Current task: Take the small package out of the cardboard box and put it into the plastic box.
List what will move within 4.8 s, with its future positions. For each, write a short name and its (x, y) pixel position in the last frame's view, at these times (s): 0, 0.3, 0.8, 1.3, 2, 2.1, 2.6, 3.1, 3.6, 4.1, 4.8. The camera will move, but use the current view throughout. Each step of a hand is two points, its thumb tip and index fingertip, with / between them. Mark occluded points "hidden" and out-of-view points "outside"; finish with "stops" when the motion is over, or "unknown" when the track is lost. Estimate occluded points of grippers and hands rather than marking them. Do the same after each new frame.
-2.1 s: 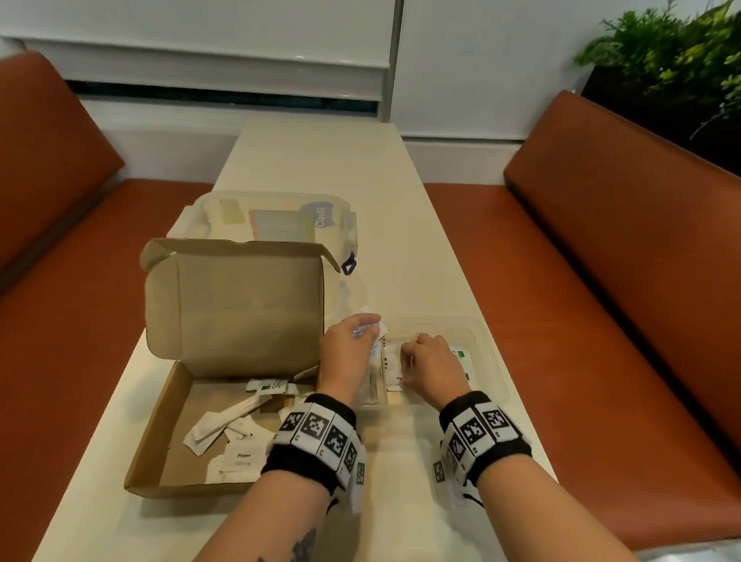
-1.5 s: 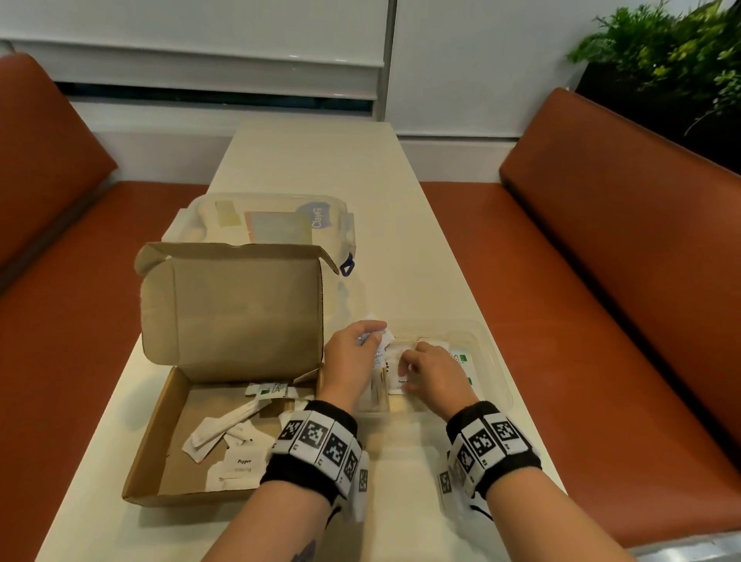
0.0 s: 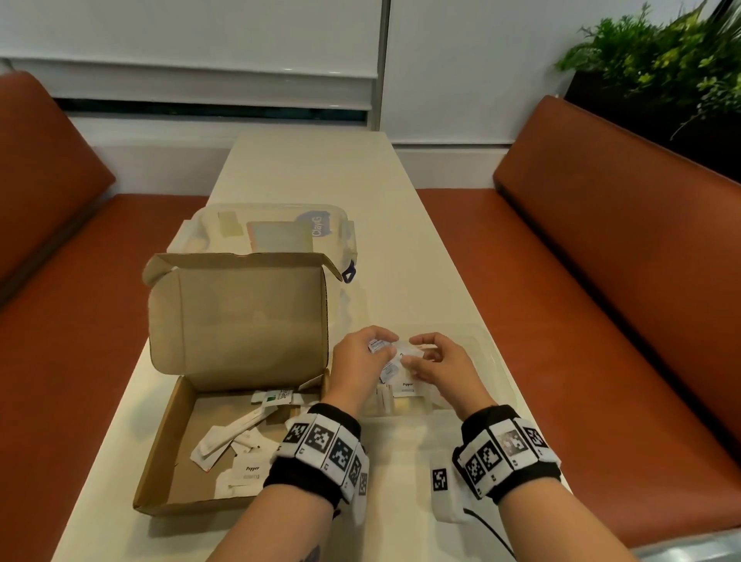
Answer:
white pepper packet: (404, 352) (406, 352) (401, 384) (401, 385) (409, 385) stops
green and white Stevia packet: hidden hidden hidden hidden (411, 332) (417, 334) (426, 347) (432, 350) (466, 361) (468, 369) (470, 383)
green and white Stevia packet: (383, 358) (385, 360) (381, 358) (388, 358) (380, 352) (385, 358) (391, 354) (397, 350) (403, 346) (417, 343) (435, 340)
left hand: (392, 343)/(397, 335) (390, 345)/(395, 337) (375, 334)/(381, 327) (385, 334)/(392, 329) (380, 347)/(388, 318) (378, 343)/(394, 330) (418, 342)/(416, 347) (424, 343)/(425, 352) (396, 341)/(408, 320) (417, 337)/(406, 313) (427, 341)/(431, 335)
right hand: (403, 358)/(409, 343) (406, 355)/(407, 355) (398, 385)/(403, 375) (403, 376)/(408, 374) (422, 335)/(412, 343) (424, 338)/(420, 340) (426, 340)/(425, 321) (433, 347)/(432, 348) (475, 361)/(461, 343) (465, 360)/(455, 363) (439, 320)/(432, 325)

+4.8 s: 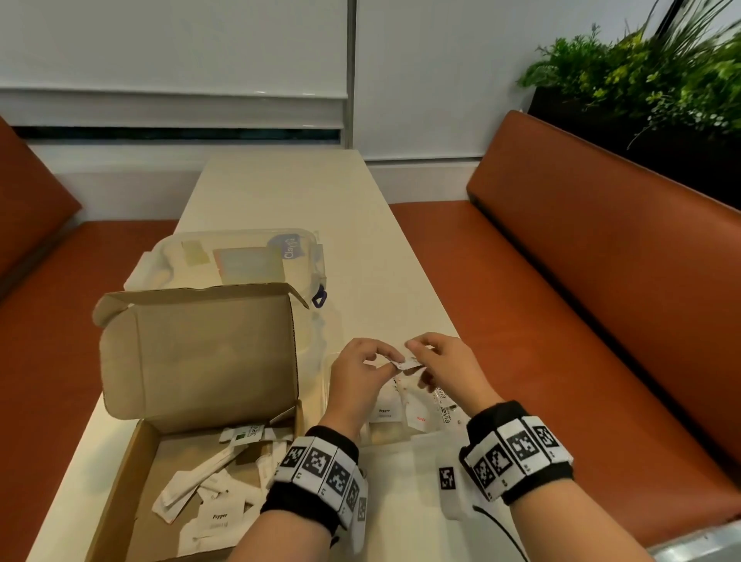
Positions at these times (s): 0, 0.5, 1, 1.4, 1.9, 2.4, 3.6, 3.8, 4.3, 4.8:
green and white Stevia packet: (408, 364) (401, 350) (443, 397) (449, 408) (449, 408) (449, 408) (449, 408) (449, 408) (449, 408) hidden
bunch of white seasoning packets: (211, 495) (211, 495) (211, 495) (211, 495) (211, 495) (235, 502) (231, 449) (221, 456) (209, 441) (323, 384)
white packet with red print: hidden hidden hidden hidden hidden hidden hidden (257, 416) (231, 418) (360, 361)
left hand: (399, 365)/(402, 360) (386, 357)/(386, 347) (389, 364)/(389, 361) (356, 365)/(356, 364) (218, 490)/(190, 454) (223, 534)/(217, 483) (249, 446)/(254, 426) (245, 444)/(251, 428) (231, 429)/(239, 411) (342, 374)/(342, 365)
right hand: (410, 342)/(404, 348) (406, 356)/(414, 332) (464, 377)/(454, 377) (459, 393)/(451, 383) (272, 438)/(268, 442) (263, 482)/(250, 460) (263, 421)/(270, 392) (262, 405)/(266, 379) (240, 409)/(242, 380) (373, 351)/(373, 348)

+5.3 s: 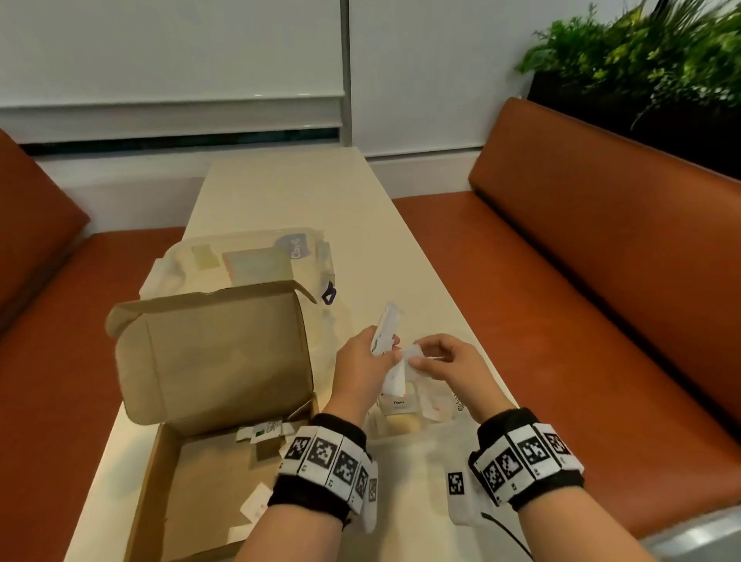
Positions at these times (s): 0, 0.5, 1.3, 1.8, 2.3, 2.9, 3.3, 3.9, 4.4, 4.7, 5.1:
bunch of white seasoning packets: (390, 351) (385, 347) (374, 371) (371, 370) (378, 373) (369, 366) (372, 368) (376, 362) stops
white packet with red print: (411, 358) (408, 354) (433, 407) (432, 405) (434, 406) (435, 410) (435, 410) (435, 410) (435, 410) hidden hidden
white packet with red print: hidden hidden hidden hidden hidden (389, 385) (412, 351) (408, 368) (419, 379) (435, 402) (430, 404)
left hand: (400, 348)/(398, 339) (395, 347)/(391, 339) (376, 359)/(378, 349) (375, 354)/(376, 346) (380, 357)/(380, 348) (379, 353)/(376, 345) (380, 356)/(377, 346) (391, 359)/(388, 347) (387, 361)/(381, 352) (379, 355)/(374, 346) (380, 356)/(376, 349)
right hand: (411, 358)/(413, 352) (406, 356)/(407, 352) (437, 393)/(440, 395) (444, 402)/(440, 403) (452, 402)/(448, 405) (390, 377)/(395, 357) (417, 356)/(413, 351) (412, 360)/(414, 356) (427, 381)/(430, 371) (444, 397)/(448, 399) (443, 400)/(446, 400)

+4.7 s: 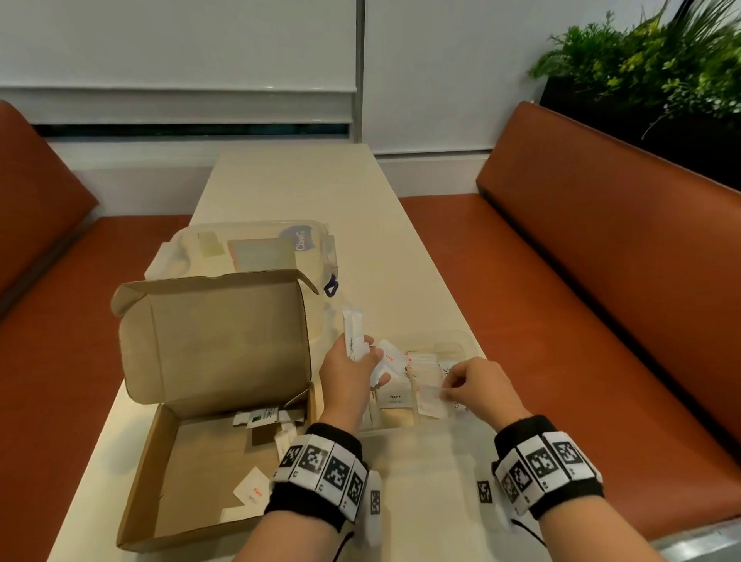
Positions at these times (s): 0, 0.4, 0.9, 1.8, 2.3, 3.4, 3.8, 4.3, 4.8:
bunch of white seasoning packets: (370, 350) (371, 351) (375, 354) (377, 347) (376, 352) (375, 359) (383, 363) (372, 369) (364, 363)
white packet with red print: hidden hidden (394, 365) (405, 357) (405, 371) (423, 399) (426, 397) stops
left hand: (378, 348)/(373, 339) (379, 349)/(375, 342) (382, 354)/(378, 344) (392, 351)/(386, 340) (391, 355)/(385, 346) (389, 357)/(385, 347) (396, 360)/(396, 354) (379, 350)/(386, 347) (368, 339)/(373, 335)
right hand: (440, 393)/(443, 396) (439, 396)/(442, 397) (441, 399)/(442, 401) (405, 352)/(405, 339) (406, 365)/(410, 371) (433, 404)/(438, 398) (420, 377)/(432, 380) (415, 324)/(418, 332) (402, 346)/(402, 339)

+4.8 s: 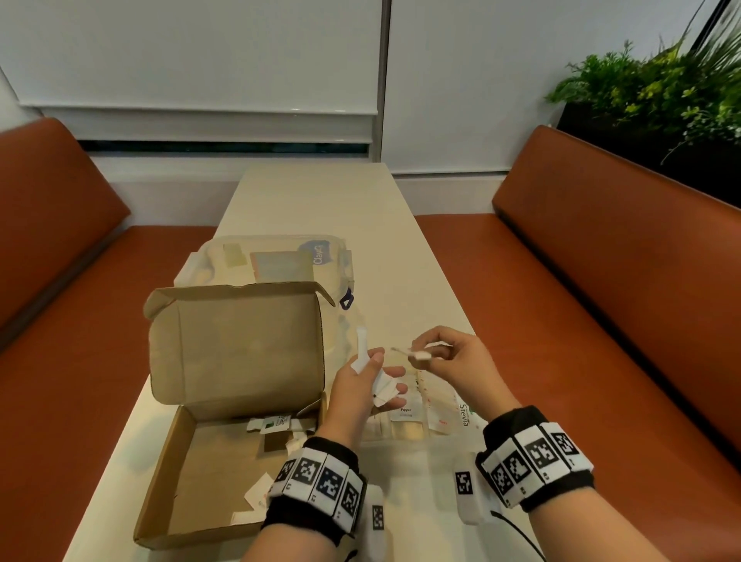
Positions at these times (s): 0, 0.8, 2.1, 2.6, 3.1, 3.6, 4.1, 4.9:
bunch of white seasoning packets: (376, 375) (385, 367) (357, 360) (347, 357) (352, 364) (357, 375) (352, 378) (368, 378)
long white stick packet: (413, 353) (401, 342) (388, 372) (369, 402) (374, 415) (374, 424) stops
long white stick packet: (361, 346) (379, 343) (354, 337) (339, 328) (344, 339) (354, 351) (390, 339) (380, 361)
left hand: (381, 352)/(387, 348) (402, 356)/(399, 339) (365, 348)/(368, 335) (357, 338)/(358, 327) (360, 347)/(362, 336) (366, 361)/(375, 357) (363, 363)/(371, 355) (375, 358)/(384, 347)
right hand: (414, 361)/(415, 354) (410, 341)/(407, 330) (384, 378)/(400, 371) (389, 388)/(385, 388) (386, 388)/(382, 379) (381, 340)/(376, 329) (402, 316)/(403, 309) (379, 363)/(388, 372)

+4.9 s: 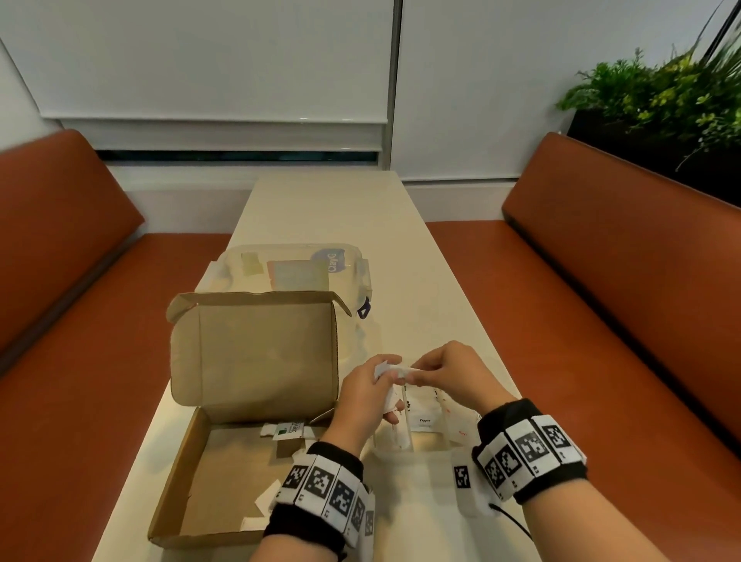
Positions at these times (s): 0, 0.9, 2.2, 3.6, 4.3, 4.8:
bunch of white seasoning packets: (389, 388) (370, 377) (392, 397) (404, 395) (398, 398) (397, 398)
long white stick packet: (401, 371) (389, 410) (400, 433) stops
white pepper packet: hidden hidden (415, 372) (462, 410) (422, 425) (420, 421)
left hand: (395, 368)/(404, 357) (368, 350)/(375, 336) (415, 384)/(391, 354) (402, 374)/(410, 371) (393, 376)/(401, 371) (380, 363)/(402, 373)
right hand: (399, 373)/(409, 382) (385, 415)/(382, 401) (432, 360)/(427, 362) (466, 402)/(470, 404) (421, 416)/(429, 413) (427, 414)/(432, 413)

